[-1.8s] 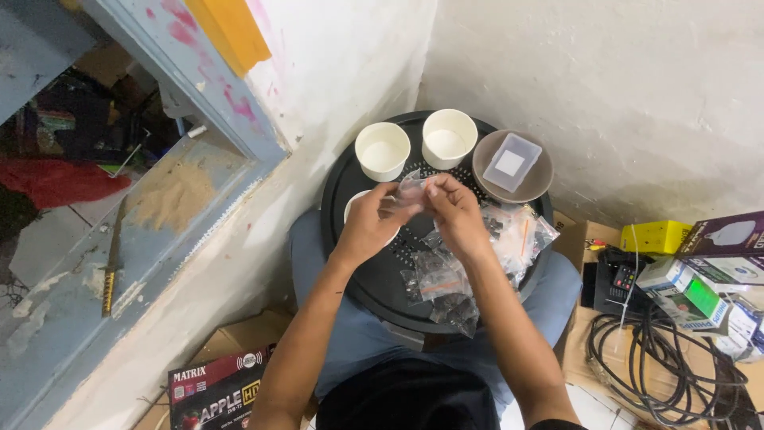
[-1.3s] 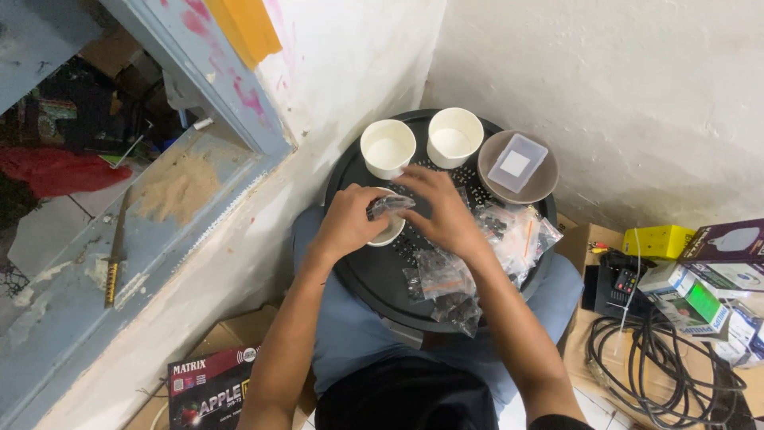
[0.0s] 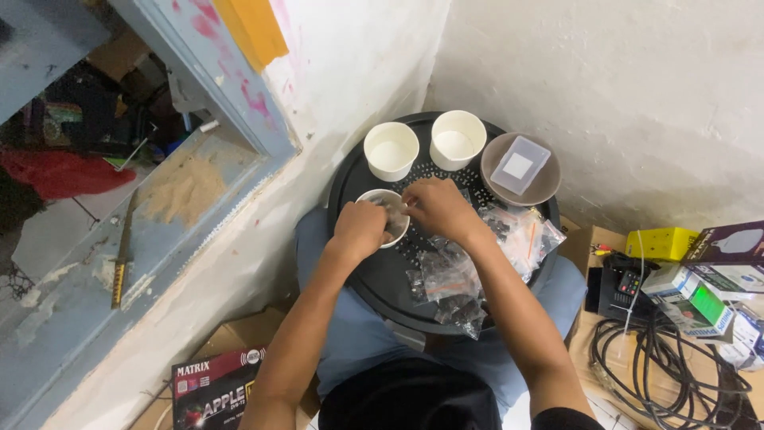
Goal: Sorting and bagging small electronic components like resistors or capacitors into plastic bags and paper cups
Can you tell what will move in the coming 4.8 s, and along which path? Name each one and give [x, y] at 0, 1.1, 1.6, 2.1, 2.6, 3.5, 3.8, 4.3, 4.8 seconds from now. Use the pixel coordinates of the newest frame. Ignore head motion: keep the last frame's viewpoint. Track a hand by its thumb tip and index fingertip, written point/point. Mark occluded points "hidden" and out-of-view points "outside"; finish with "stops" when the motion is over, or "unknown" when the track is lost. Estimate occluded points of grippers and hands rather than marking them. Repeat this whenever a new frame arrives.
small clear bag of components: hidden [448, 199] [422, 191] [400, 204] [388, 208] [382, 212] stops
left hand: [383, 234]/[375, 231] [387, 196]/[388, 189] [428, 208]/[410, 182] [393, 211]/[398, 186] [381, 232]/[370, 170] [363, 226]/[377, 185] stops
right hand: [409, 210]/[405, 200] [449, 199]/[451, 202] [433, 185]/[420, 188] [403, 211]/[399, 184] [408, 205]/[401, 195] [395, 224]/[389, 230] [388, 226]/[387, 231] stops

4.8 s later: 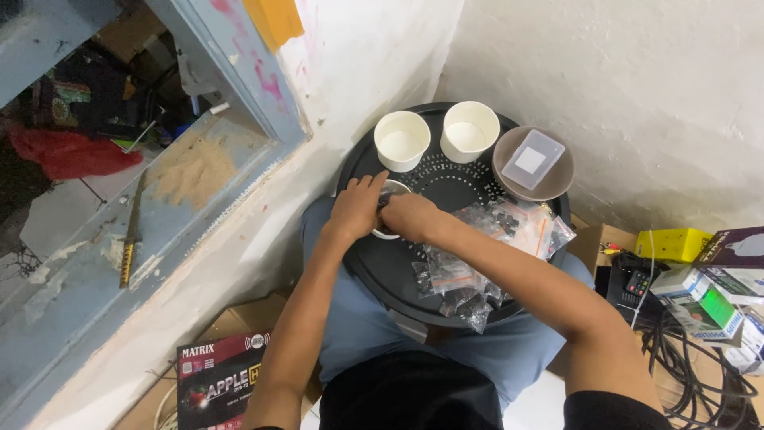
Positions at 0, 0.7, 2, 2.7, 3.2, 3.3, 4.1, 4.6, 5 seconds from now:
small clear bag of components: hidden hidden [466, 225] [470, 214] [446, 197] [445, 197] [435, 209] [421, 200] [400, 193]
left hand: [370, 216]/[381, 176] [396, 226]/[390, 179] [398, 225]/[406, 224] [408, 214]/[418, 202] [436, 213]/[424, 197] [436, 208]/[429, 193] [420, 201]/[427, 194] [426, 210]/[425, 192] [397, 206]/[396, 165]
right hand: [392, 224]/[395, 227] [428, 207]/[423, 205] [471, 244]/[471, 217] [473, 213]/[471, 205] [451, 219]/[457, 176] [444, 212]/[454, 169] [445, 207]/[440, 197] [438, 212]/[432, 202] [414, 200]/[414, 182]

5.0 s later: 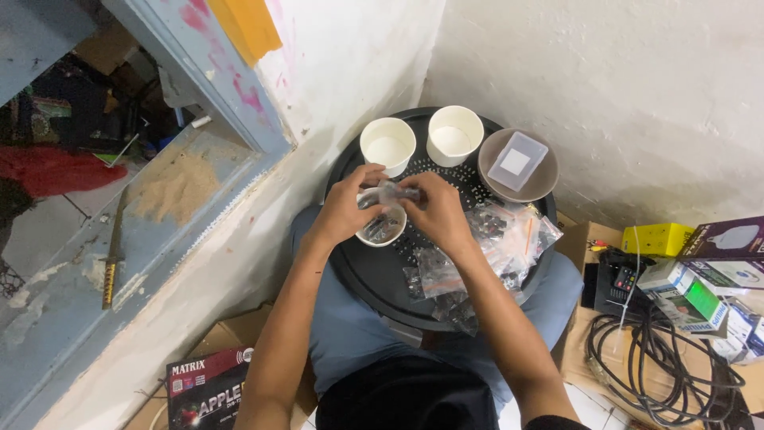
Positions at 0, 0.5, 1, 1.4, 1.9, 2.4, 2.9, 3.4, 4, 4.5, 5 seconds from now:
small clear bag of components: [389, 196] [375, 210] [368, 213] [368, 213] [375, 212] [383, 208] [391, 205] [390, 209] [394, 220] [398, 214] [389, 215]
left hand: [387, 209]/[384, 168] [354, 204]/[363, 191] [355, 205]/[362, 195] [355, 208]/[361, 196] [367, 212]/[365, 193] [360, 220]/[365, 196] [379, 202]/[384, 189] [382, 191]/[381, 197] [374, 239]/[390, 179] [380, 227]/[390, 193] [375, 232]/[390, 188]
right hand: [403, 203]/[402, 185] [399, 202]/[390, 191] [386, 205]/[381, 198] [386, 214]/[382, 198] [389, 205]/[385, 196] [387, 208]/[382, 201] [400, 209]/[403, 199] [402, 200]/[402, 201] [460, 215]/[458, 208] [454, 223]/[453, 213] [402, 216]/[401, 203]

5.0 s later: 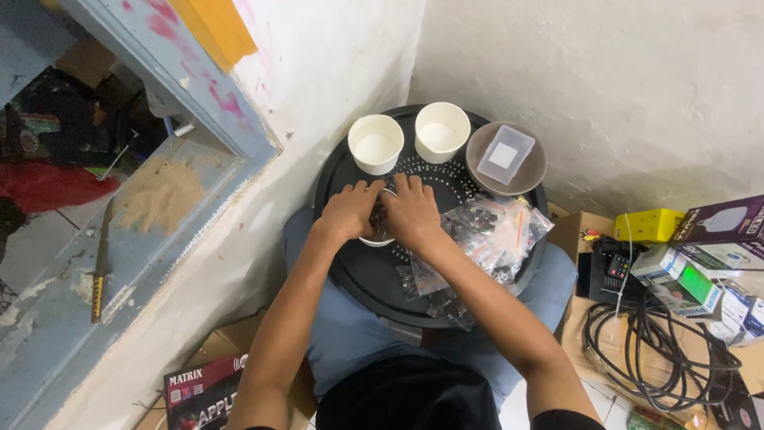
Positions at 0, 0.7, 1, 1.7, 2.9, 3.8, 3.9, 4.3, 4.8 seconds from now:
white paper cup with bagged components: [378, 219] [379, 215] [380, 213] [394, 211] stops
small clear bag of components: hidden hidden [454, 217] [455, 205] [409, 190] [403, 197] [403, 197] [396, 196] [394, 218]
left hand: [366, 233]/[379, 187] [365, 221]/[374, 184] [377, 230]/[376, 180] [404, 216]/[401, 170] [400, 192]/[399, 183] [396, 210]/[398, 186] [402, 220]/[401, 188] [394, 206]/[394, 189] [389, 229]/[389, 212]
right hand: [392, 214]/[391, 201] [398, 207]/[395, 194] [448, 211]/[454, 202] [456, 215]/[458, 195] [415, 197]/[415, 177] [403, 210]/[400, 191] [403, 208]/[401, 189] [402, 211]/[399, 192] [407, 217]/[395, 209]

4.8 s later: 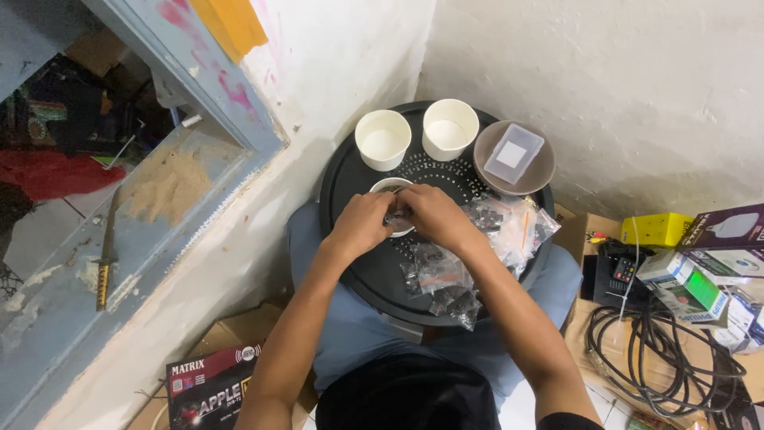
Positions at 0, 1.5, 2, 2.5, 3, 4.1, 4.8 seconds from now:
small clear bag of components: [398, 215] [393, 206] [391, 208] [391, 209] [391, 207] [398, 210] [390, 199]
left hand: [392, 226]/[392, 209] [389, 239]/[384, 227] [374, 239]/[376, 219] [383, 242]/[379, 221] [379, 243]/[379, 217] [381, 214]/[376, 217] [378, 212]/[378, 210]
right hand: [411, 215]/[399, 206] [408, 240]/[409, 233] [406, 233]/[394, 226] [410, 235]/[406, 235] [409, 240]/[407, 241] [406, 237]/[402, 241] [393, 242]/[395, 201]

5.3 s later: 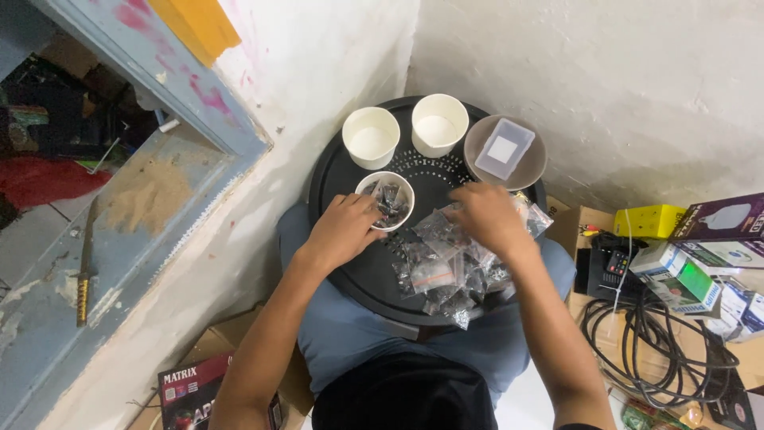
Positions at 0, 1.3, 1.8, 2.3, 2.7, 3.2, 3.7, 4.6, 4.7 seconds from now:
white paper cup with bagged components: [386, 201] [395, 214] stops
small clear bag of components: hidden [423, 200] [434, 182] [409, 196] [405, 207] stops
left hand: [382, 233]/[378, 218] [417, 213]/[413, 200] [414, 204]/[401, 188] [402, 206]/[400, 182] [408, 220]/[403, 189] [400, 208]/[401, 191] [394, 208]/[398, 195] [397, 203]/[402, 191] [396, 201]/[401, 189]
right hand: [455, 214]/[455, 198] [435, 208]/[430, 183] [427, 194]/[434, 162] [418, 207]/[426, 175] [414, 207]/[412, 190] [402, 214]/[403, 189] [407, 212]/[406, 194] [404, 204]/[404, 196] [404, 204]/[404, 196]

